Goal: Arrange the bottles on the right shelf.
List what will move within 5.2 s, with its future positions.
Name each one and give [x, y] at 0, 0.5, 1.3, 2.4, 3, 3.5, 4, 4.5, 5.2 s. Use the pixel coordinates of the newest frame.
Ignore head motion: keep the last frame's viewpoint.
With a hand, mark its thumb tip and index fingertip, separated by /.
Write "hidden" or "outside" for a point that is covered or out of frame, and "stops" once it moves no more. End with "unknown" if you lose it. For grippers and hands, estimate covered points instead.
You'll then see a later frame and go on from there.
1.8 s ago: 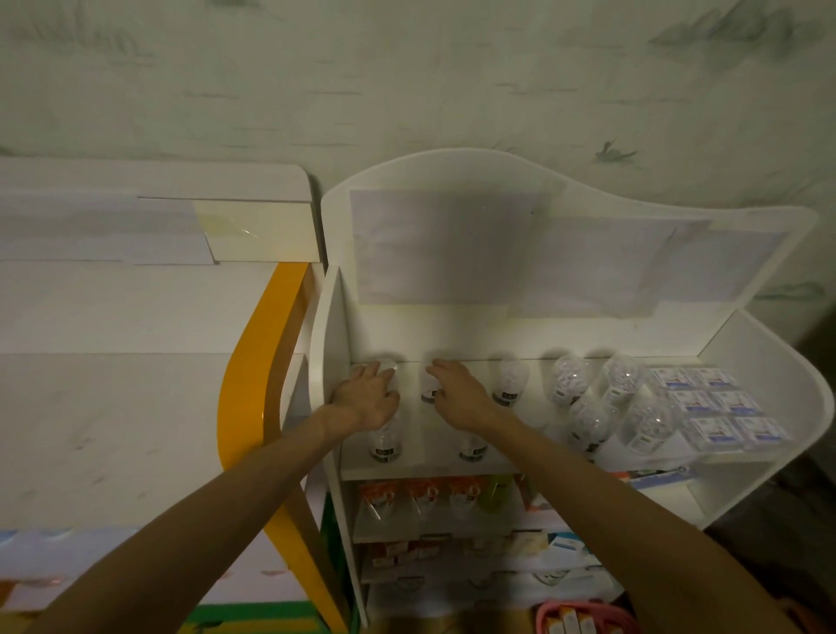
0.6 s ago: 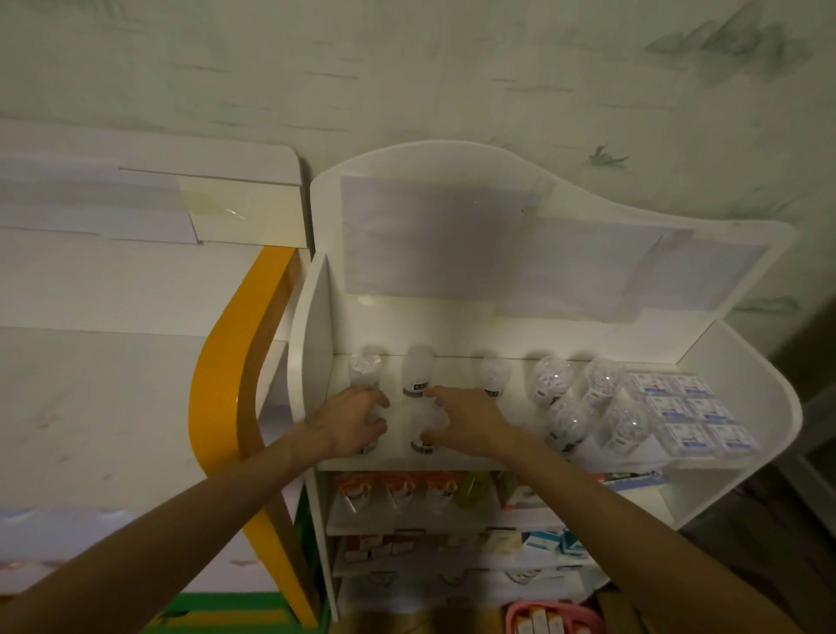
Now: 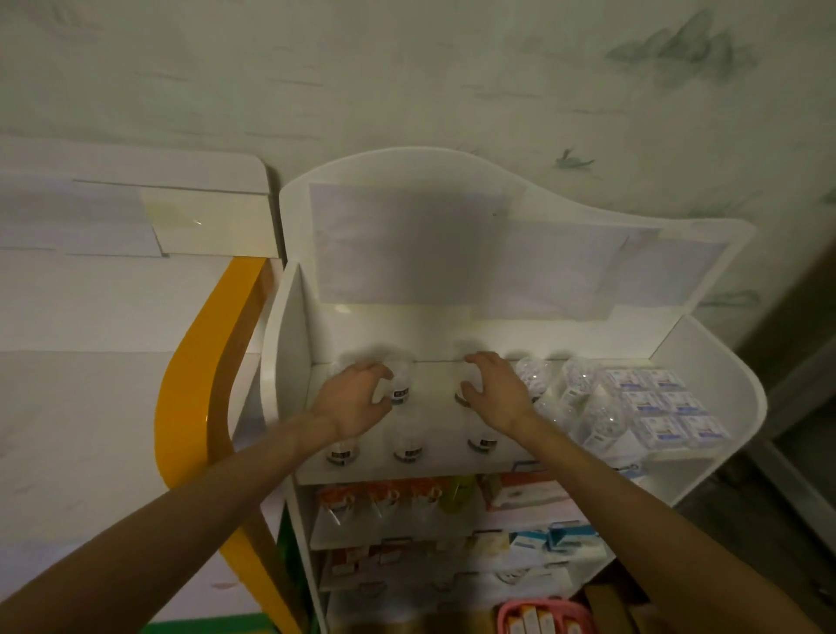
left hand: [391, 396]/[392, 370] [412, 383]/[408, 340] [409, 383]/[416, 353] [429, 435]/[423, 406] [421, 436]/[418, 408] [418, 440]/[417, 405] [434, 411]/[423, 392] [391, 374]/[387, 354] [374, 384]/[373, 366]
right hand: [463, 382]/[467, 357] [472, 392]/[482, 358] [456, 381]/[465, 348] [469, 434]/[473, 396] [459, 437]/[465, 399] [459, 439]/[465, 397] [454, 444]/[465, 398] [457, 380]/[462, 350] [392, 447]/[396, 406]

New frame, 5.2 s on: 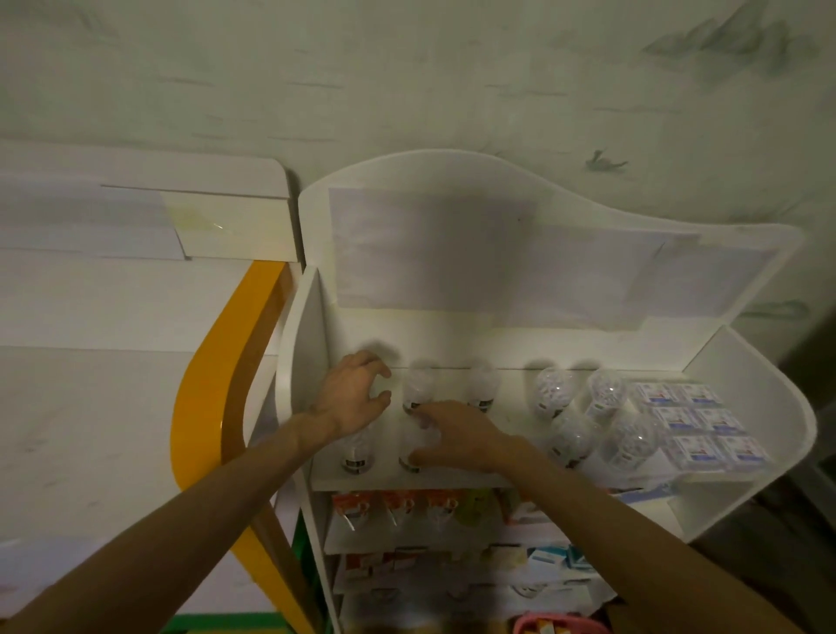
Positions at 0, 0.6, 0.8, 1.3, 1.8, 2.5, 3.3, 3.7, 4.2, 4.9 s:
small clear bottle with black label: [414, 447] [426, 435] [425, 436] [416, 447] [416, 451] [416, 451] [416, 451] [416, 451] [416, 451] [423, 449]
left hand: [391, 392]/[389, 373] [393, 409]/[394, 386] [396, 408]/[397, 385] [382, 391]/[385, 373] [373, 399]/[368, 357] [375, 396]/[364, 345] [465, 396]/[464, 365] [437, 395]/[435, 361] [439, 397]/[432, 363] [441, 452]/[433, 411]
right hand: [407, 459]/[412, 415] [422, 450]/[422, 407] [420, 448]/[423, 406] [400, 443]/[421, 406] [415, 386]/[424, 352] [414, 397]/[415, 361] [493, 403]/[493, 364] [490, 399]/[486, 360] [488, 396]/[486, 364] [490, 454]/[490, 408]

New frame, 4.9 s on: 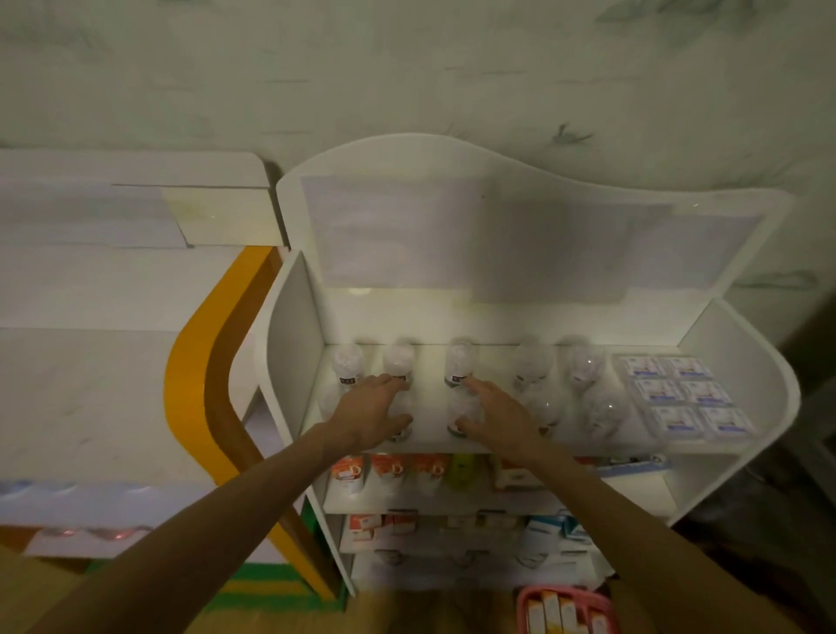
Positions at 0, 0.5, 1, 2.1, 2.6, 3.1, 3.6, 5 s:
small clear bottle with black label: hidden hidden [346, 407] [344, 414] [344, 415] [342, 416] [338, 422] [338, 422]
left hand: [410, 417]/[407, 381] [356, 406]/[350, 376] [345, 426]/[331, 382] [355, 407]/[347, 373] [355, 406]/[352, 381] [355, 404]/[350, 380] [391, 364]/[392, 350] [462, 397]/[456, 380]
right hand: [455, 419]/[460, 378] [429, 428]/[441, 381] [375, 380]/[377, 347] [372, 375]/[374, 356] [390, 427]/[390, 382] [389, 423]/[387, 378] [459, 372]/[473, 336] [463, 387]/[470, 383]

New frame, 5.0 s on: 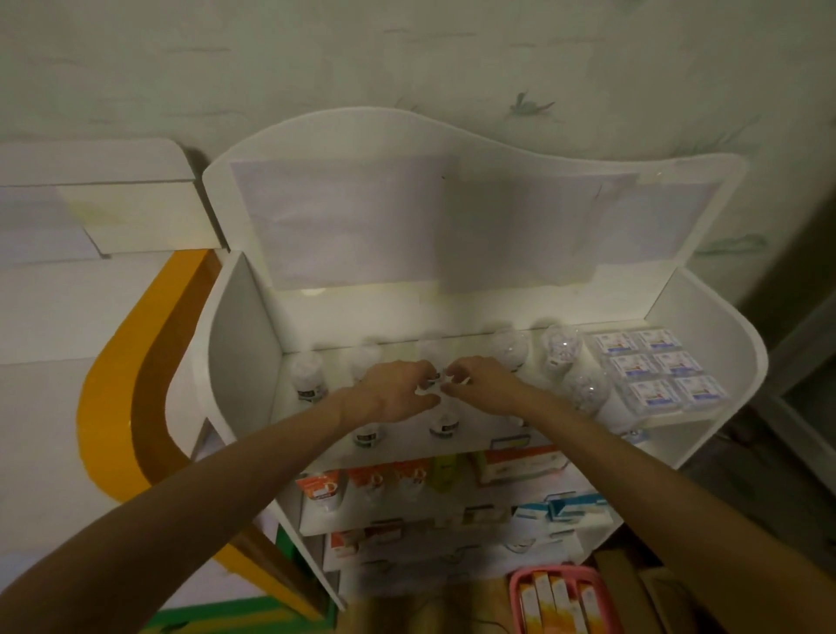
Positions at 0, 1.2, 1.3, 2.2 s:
left hand: [440, 396]/[432, 378] [372, 361]/[364, 339] [372, 360]/[364, 335] [325, 420]/[325, 401]
right hand: [440, 385]/[447, 379] [417, 359]/[429, 334] [416, 360]/[432, 330] [352, 434]/[353, 388]

